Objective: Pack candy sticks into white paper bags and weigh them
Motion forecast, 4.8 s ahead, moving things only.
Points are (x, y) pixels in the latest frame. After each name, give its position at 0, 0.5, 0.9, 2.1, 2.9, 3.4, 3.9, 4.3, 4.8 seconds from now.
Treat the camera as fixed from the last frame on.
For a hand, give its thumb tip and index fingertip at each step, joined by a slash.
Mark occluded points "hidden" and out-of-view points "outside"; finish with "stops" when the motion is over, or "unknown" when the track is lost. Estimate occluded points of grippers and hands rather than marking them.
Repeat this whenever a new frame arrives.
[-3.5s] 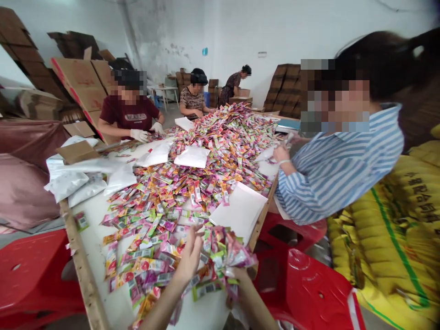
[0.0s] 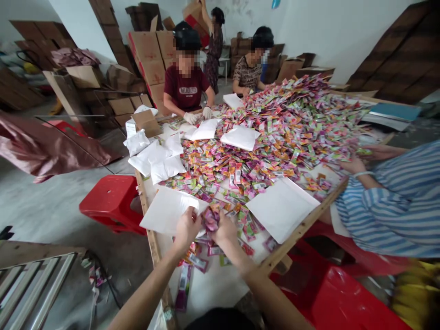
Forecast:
white paper bag: (170, 212) (172, 206) (174, 202) (216, 189) (207, 188) (193, 193) (197, 211) (225, 243) (221, 241)
large bunch of candy sticks: (210, 218) (208, 222) hidden hidden hidden (215, 244) (210, 276) (211, 306) (211, 305)
left hand: (198, 216)/(199, 216) (201, 214)/(202, 214) (205, 214)/(206, 215) (206, 228)/(205, 221) (225, 231)/(219, 216) (219, 228)/(218, 217) (214, 255)/(210, 238) (198, 300)/(203, 291) (203, 290)/(195, 299)

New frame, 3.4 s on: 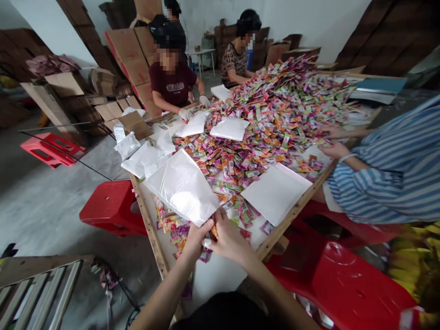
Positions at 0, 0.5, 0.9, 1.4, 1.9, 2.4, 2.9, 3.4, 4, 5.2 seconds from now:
white paper bag: (183, 188) (191, 205) (223, 232) (219, 231) (203, 264) (210, 253) (214, 220) (218, 228) (215, 272) (222, 222)
large bunch of candy sticks: (212, 235) (209, 264) (213, 291) (213, 290) (215, 325) (206, 252) (209, 216) (210, 225) (213, 259) hidden
left hand: (214, 219)/(213, 209) (210, 244)/(207, 229) (200, 288)/(205, 279) (204, 278)/(198, 287) outside (177, 250)/(169, 269) (179, 221)/(175, 239) (186, 230)/(179, 252) (190, 214)/(193, 206) unknown
right hand: (206, 238)/(210, 213) (224, 247)/(229, 233) (237, 280)/(238, 289) (234, 278)/(235, 287) (237, 307)/(241, 318) (232, 241)/(241, 249) (234, 206)/(242, 214) (236, 209)/(249, 219) (225, 240)/(230, 243) (219, 223)/(220, 218)

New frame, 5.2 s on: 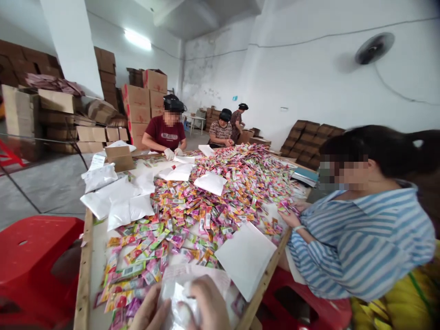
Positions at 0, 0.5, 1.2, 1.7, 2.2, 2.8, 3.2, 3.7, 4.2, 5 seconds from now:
white paper bag: (192, 293) (185, 314) outside outside outside (172, 217) (153, 191) stops
small bunch of candy sticks: hidden hidden hidden hidden hidden hidden hidden hidden (153, 243) (144, 272)
small bunch of candy sticks: hidden hidden hidden hidden hidden hidden hidden hidden (171, 254) (177, 261)
right hand: (191, 295)/(193, 286) (256, 252)/(255, 252) (196, 306)/(193, 296) (199, 322)/(184, 321) outside/(170, 323) (223, 279)/(220, 266) (209, 297)/(204, 292) (181, 252)/(177, 245) (176, 262)/(176, 254) (181, 267)/(182, 261)

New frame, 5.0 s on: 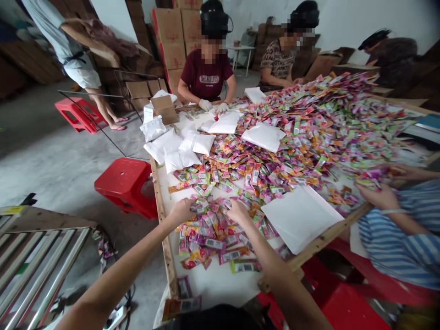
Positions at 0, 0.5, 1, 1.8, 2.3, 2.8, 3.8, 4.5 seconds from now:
small bunch of candy sticks: (198, 207) (183, 196) (170, 196) (183, 181) (219, 225) (214, 211) (169, 207) (170, 214)
small bunch of candy sticks: (223, 205) (215, 198) (242, 201) (252, 203) (225, 202) (257, 204) (257, 234) (232, 222)
left hand: (193, 215)/(194, 208) (187, 202)/(181, 198) (178, 198)/(176, 197) (193, 186)/(193, 189) (212, 224)/(220, 223) (217, 217)/(219, 213) (185, 213)/(180, 207) (181, 220)/(175, 215)
right hand: (227, 210)/(228, 206) (212, 207)/(215, 201) (239, 206)/(237, 201) (248, 207)/(245, 202) (225, 208)/(227, 209) (248, 210)/(249, 205) (248, 242)/(246, 237) (232, 229)/(231, 226)

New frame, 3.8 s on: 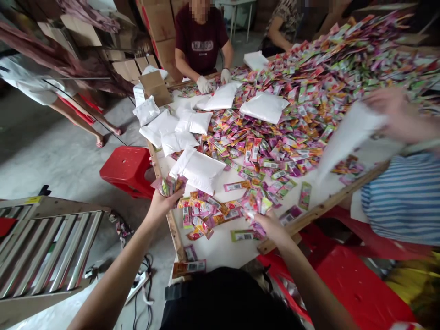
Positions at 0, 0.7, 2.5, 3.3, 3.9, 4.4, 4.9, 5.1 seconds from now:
small bunch of candy sticks: (167, 186) (170, 194) hidden (231, 147) (247, 142) (227, 144) (231, 145) (230, 148)
small bunch of candy sticks: (256, 205) (232, 197) (258, 158) (271, 160) (258, 168) (272, 167) (272, 165) (275, 163)
left hand: (184, 191)/(179, 185) (181, 198)/(176, 194) unknown
right hand: (247, 213)/(246, 209) (232, 203)/(232, 201) (255, 160)/(257, 155) (262, 163)/(264, 161) (257, 170)/(261, 163) (265, 171)/(268, 170) (264, 168)/(267, 167) (267, 167)/(269, 164)

